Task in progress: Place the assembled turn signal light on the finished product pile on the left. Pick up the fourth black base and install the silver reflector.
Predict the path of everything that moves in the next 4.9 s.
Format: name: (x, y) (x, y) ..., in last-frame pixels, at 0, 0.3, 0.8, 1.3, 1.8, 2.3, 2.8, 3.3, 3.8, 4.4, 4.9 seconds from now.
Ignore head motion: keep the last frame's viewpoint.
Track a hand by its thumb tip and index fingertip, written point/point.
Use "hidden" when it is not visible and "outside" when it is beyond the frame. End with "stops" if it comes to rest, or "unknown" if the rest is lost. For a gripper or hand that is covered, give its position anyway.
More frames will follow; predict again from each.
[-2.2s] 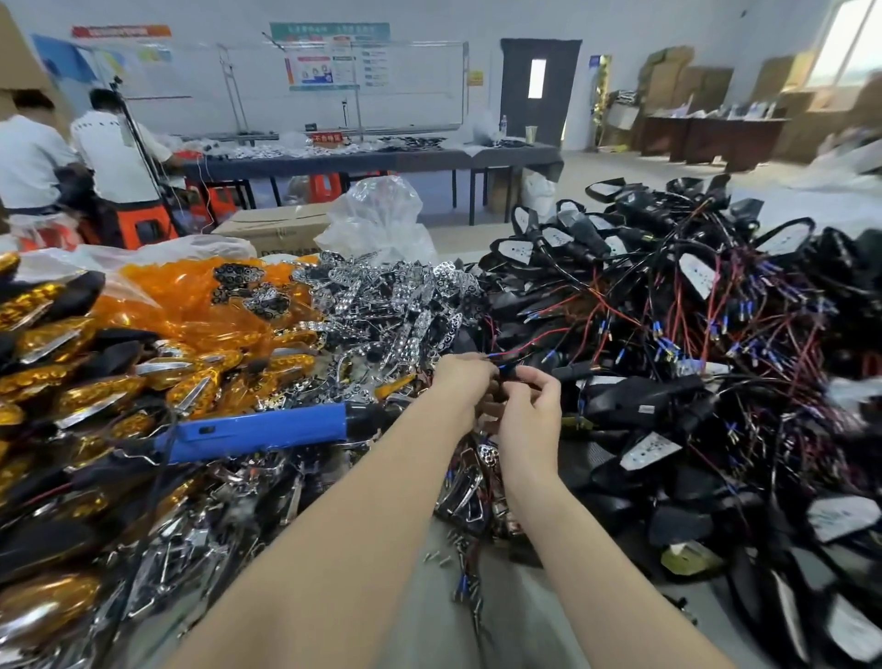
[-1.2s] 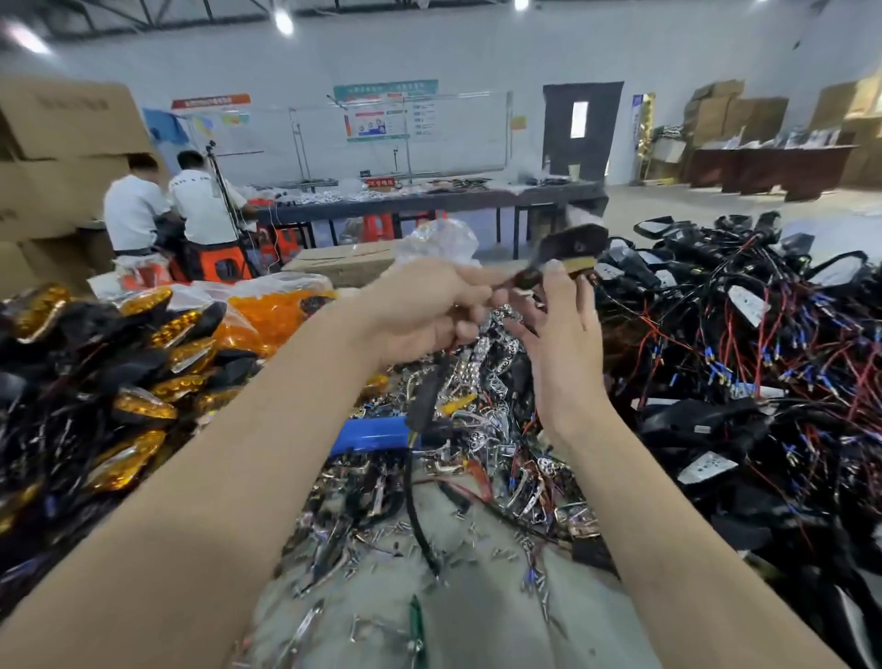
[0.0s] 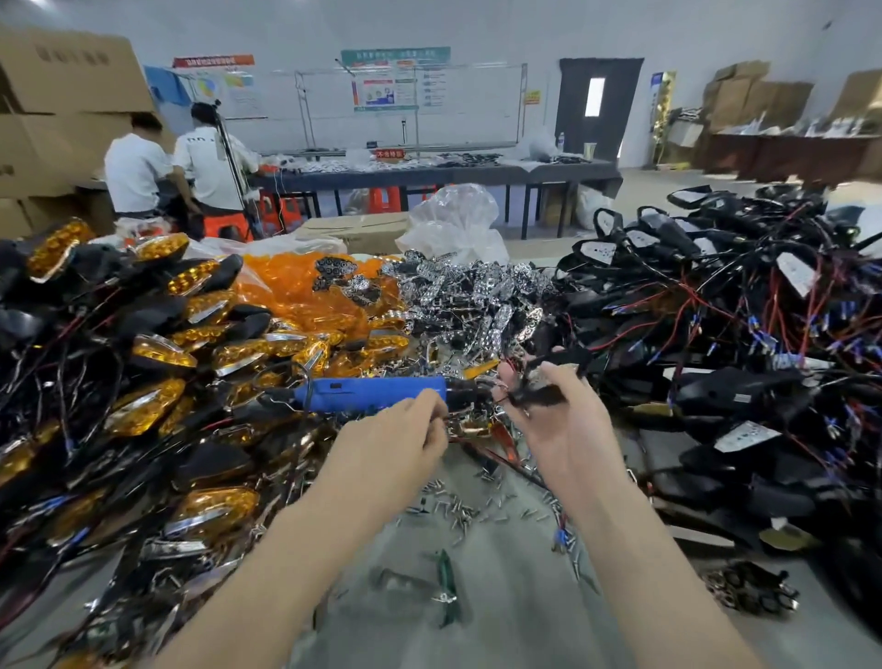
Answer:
black turn signal base with white LED board and wires: (551, 375) (551, 401) (553, 405) (580, 400) (578, 401) (562, 402) (550, 405) (544, 407) (540, 408) (535, 409) (530, 411)
left hand: (438, 411)/(437, 416) (457, 440)/(455, 437) (466, 448)/(466, 454) (433, 458)/(433, 438) (405, 441)/(411, 437) (403, 427)/(411, 429) (405, 426)/(407, 429) (415, 435)/(431, 427) (456, 450)/(458, 430) (458, 443)/(458, 432) (474, 444)/(469, 430)
right hand: (532, 364)/(546, 364) (531, 388)/(536, 383) (546, 387)/(543, 385) (579, 382)/(577, 377) (581, 383)/(575, 379) (564, 383)/(552, 380) (551, 385)/(542, 383) (543, 386)/(533, 384) (537, 385)/(528, 381) (534, 387)/(524, 381) (530, 387)/(514, 385)

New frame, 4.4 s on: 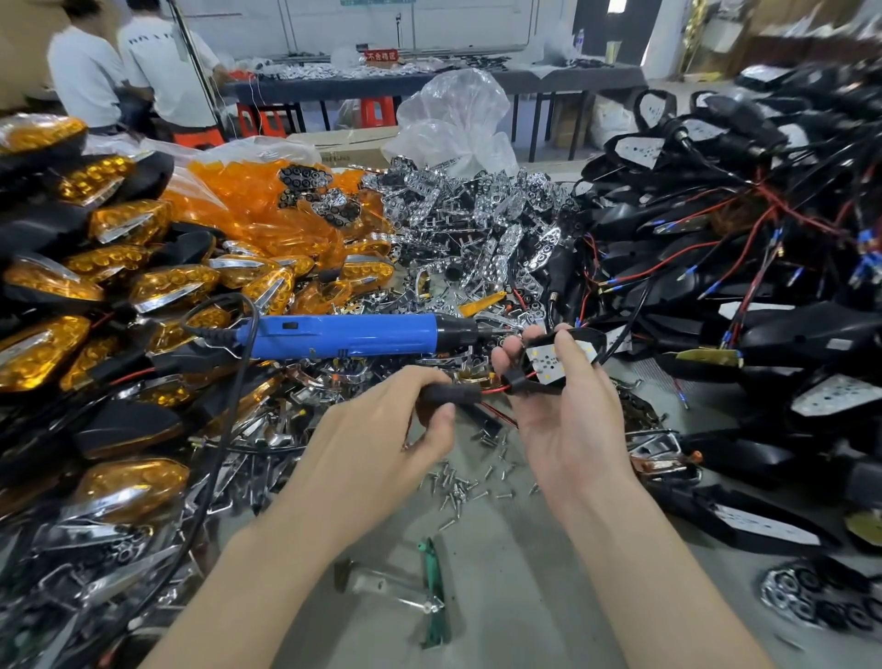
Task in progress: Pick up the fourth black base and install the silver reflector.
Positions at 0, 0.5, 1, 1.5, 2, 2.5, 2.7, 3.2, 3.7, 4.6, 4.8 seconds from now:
black turn signal base with white LED board and wires: (557, 359) (550, 361) (549, 360) (548, 364) (539, 363) (535, 360) (537, 359) (529, 352) (528, 360) (530, 356) (526, 353)
left hand: (451, 405)/(452, 388) (472, 407)/(467, 385) (475, 411)/(467, 385) (478, 412)/(469, 393) (485, 407)/(486, 368) (471, 400)/(484, 358) (474, 401)/(484, 356) (462, 396)/(465, 362) (459, 404)/(461, 378) (459, 380)/(455, 354) (450, 376)/(448, 351)
right hand: (554, 327)/(540, 320) (549, 328)/(528, 326) (547, 334)/(532, 326) (545, 336)/(523, 326) (540, 333)/(525, 324) (534, 333)/(521, 323) (552, 326)/(530, 327) (546, 322)/(507, 321) (551, 324)/(513, 331) (545, 332)/(518, 327) (544, 331)/(518, 325)

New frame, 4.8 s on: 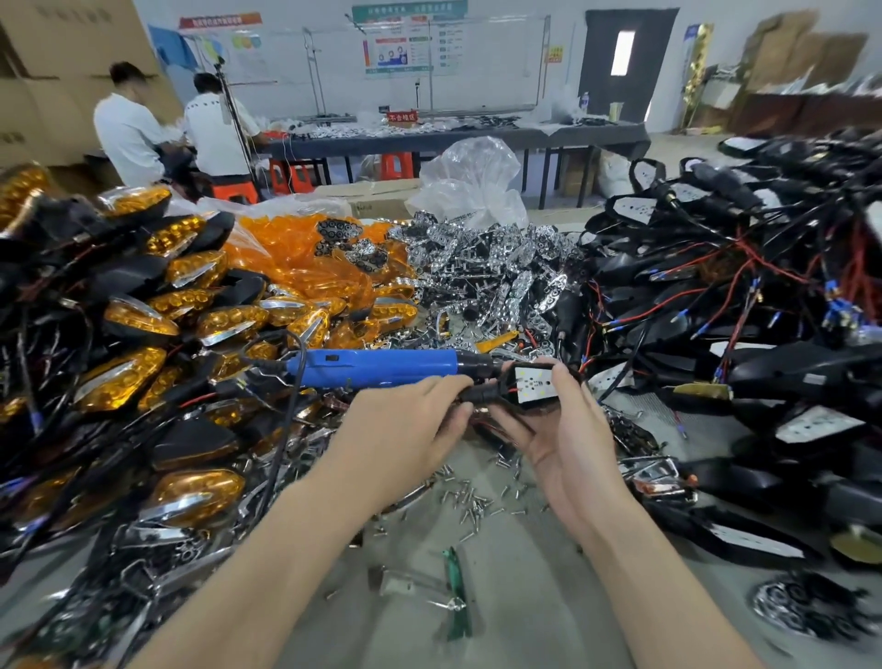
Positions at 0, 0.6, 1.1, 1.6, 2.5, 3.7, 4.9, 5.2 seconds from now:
black turn signal base with white LED board and wires: (535, 383) (530, 380) (529, 381) (526, 383) (500, 397) stops
left hand: (469, 402)/(467, 381) (434, 417)/(434, 413) (432, 420)/(432, 417) (428, 415)/(434, 402) (489, 426)/(481, 394) (472, 414)/(477, 399) (468, 410)/(465, 391) (483, 413)/(486, 390)
right hand: (550, 365)/(528, 360) (543, 360)/(520, 352) (539, 360)/(517, 354) (539, 364)/(516, 357) (512, 380)/(491, 368) stops

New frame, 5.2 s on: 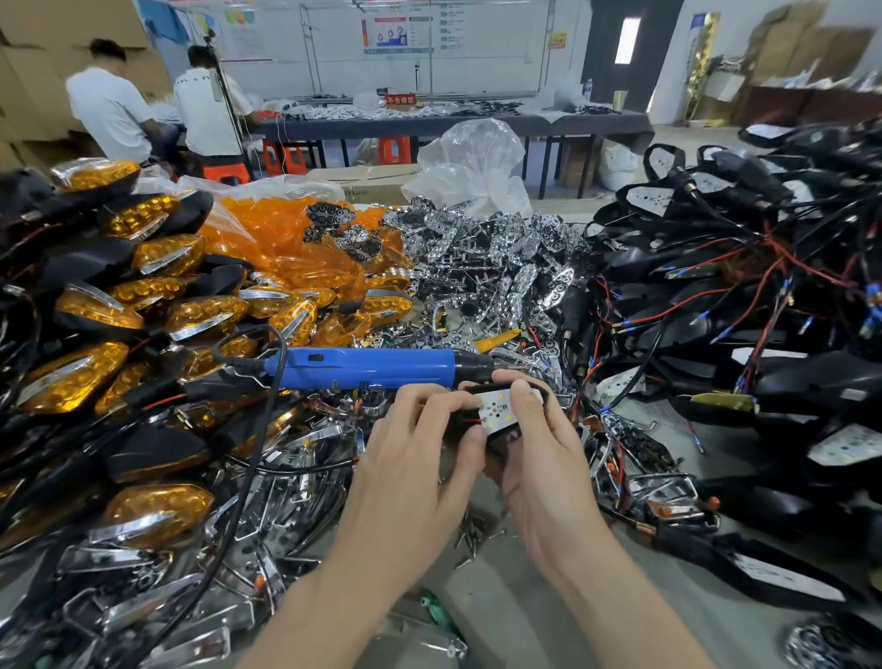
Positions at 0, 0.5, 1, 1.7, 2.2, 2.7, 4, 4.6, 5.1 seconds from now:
right hand: (514, 386)/(489, 378) (511, 380)/(480, 368) (511, 387)/(476, 369) (497, 391)/(475, 368) (488, 393)/(470, 369) (506, 389)/(477, 367) (516, 389)/(480, 365) (501, 398)/(475, 385) (499, 399)/(474, 386)

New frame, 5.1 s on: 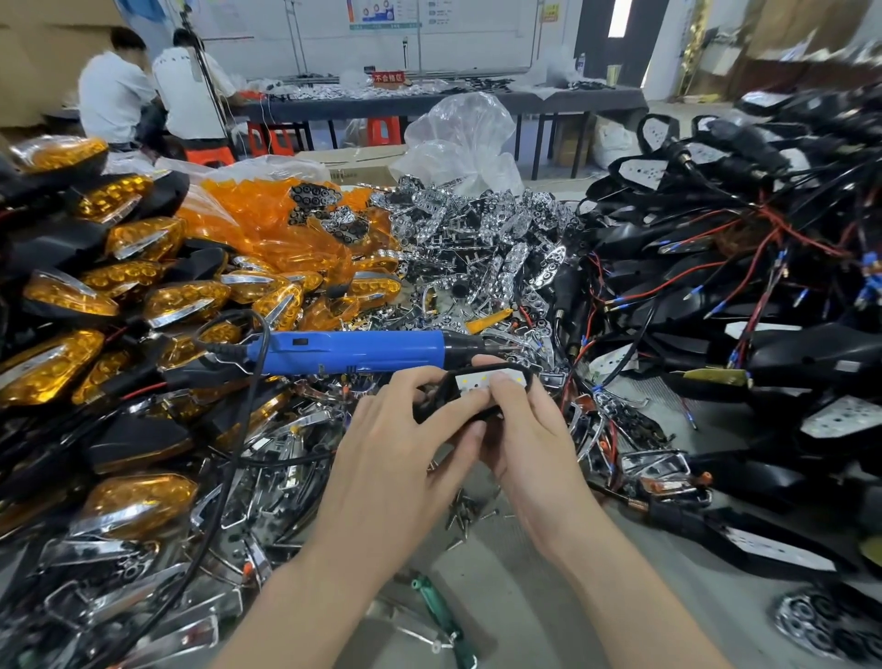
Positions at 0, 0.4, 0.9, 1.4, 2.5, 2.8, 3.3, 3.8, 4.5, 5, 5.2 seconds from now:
black turn signal base with white LED board and wires: (488, 389) (500, 401) (496, 403) (495, 393) (498, 392) (495, 391) (496, 391) (500, 389) (507, 385) (503, 384) (500, 384)
silver multi-hole reflector: hidden hidden (525, 367) (449, 335) (385, 374) (381, 378) (370, 372) (385, 391) (391, 384) (429, 383) (439, 391)
blue electric screwdriver: (358, 352) (358, 352) (358, 352) (409, 383) (373, 388) stops
left hand: (470, 423)/(478, 388) (498, 337)/(513, 314) (510, 362)/(530, 353) (430, 324)/(427, 293) (373, 353)/(371, 330) (373, 345)/(378, 358) (398, 350)/(396, 367) (390, 333)/(420, 378) (426, 388)/(418, 349) (455, 420)/(451, 353) (461, 430)/(462, 364)
right hand: (491, 378)/(465, 364) (497, 387)/(471, 377) (503, 394)/(483, 382) (503, 379)/(483, 365) (504, 374)/(482, 359) (501, 373)/(479, 358) (502, 373)/(480, 356) (507, 375)/(484, 360) (515, 368)/(494, 354) stops

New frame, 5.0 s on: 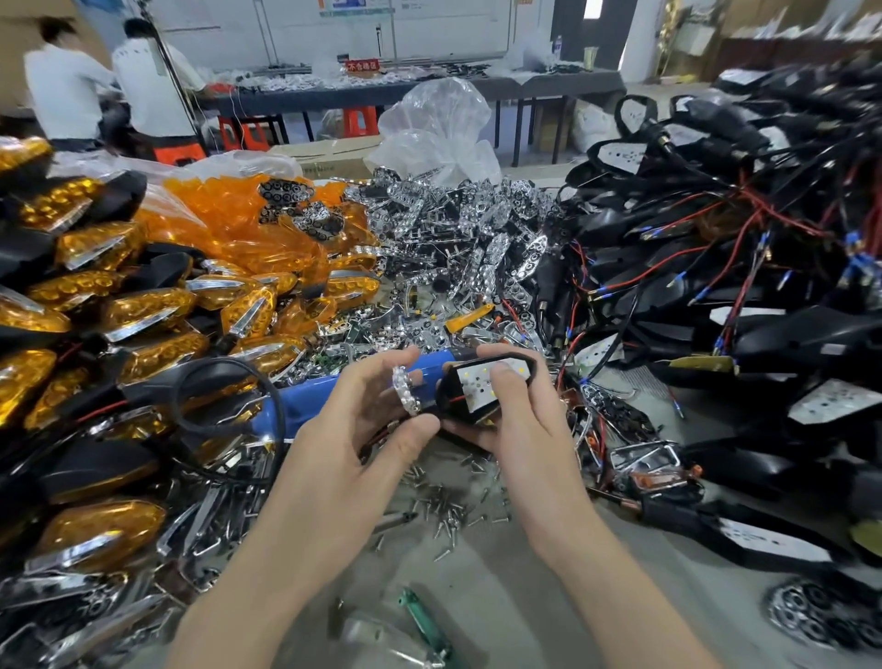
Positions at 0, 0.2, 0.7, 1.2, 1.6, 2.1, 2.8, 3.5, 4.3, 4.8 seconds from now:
black turn signal base with white LED board and wires: (485, 385) (482, 385) (476, 389) (467, 398) (464, 395) (470, 394) (493, 383) (536, 369) stops
silver multi-hole reflector: (405, 390) (417, 398) (434, 400) (463, 392) (465, 387) (472, 387) (500, 375) (542, 362) (537, 366) (535, 368)
left hand: (434, 428)/(427, 357) (441, 438)/(440, 368) (457, 440)/(449, 368) (467, 434)/(449, 357) (464, 419)/(451, 352) (446, 408)/(449, 353) (426, 407)/(424, 356) (410, 412)/(414, 408) (412, 413)/(422, 413) (413, 414)/(423, 414)
right hand: (497, 366)/(471, 359) (493, 367)/(470, 359) (488, 368)/(462, 355) (485, 378)/(452, 360) (498, 352)/(446, 354) (522, 347)/(460, 352) (495, 344)/(485, 347) (541, 332)/(526, 338) (529, 336)/(524, 335) (528, 338)/(523, 336)

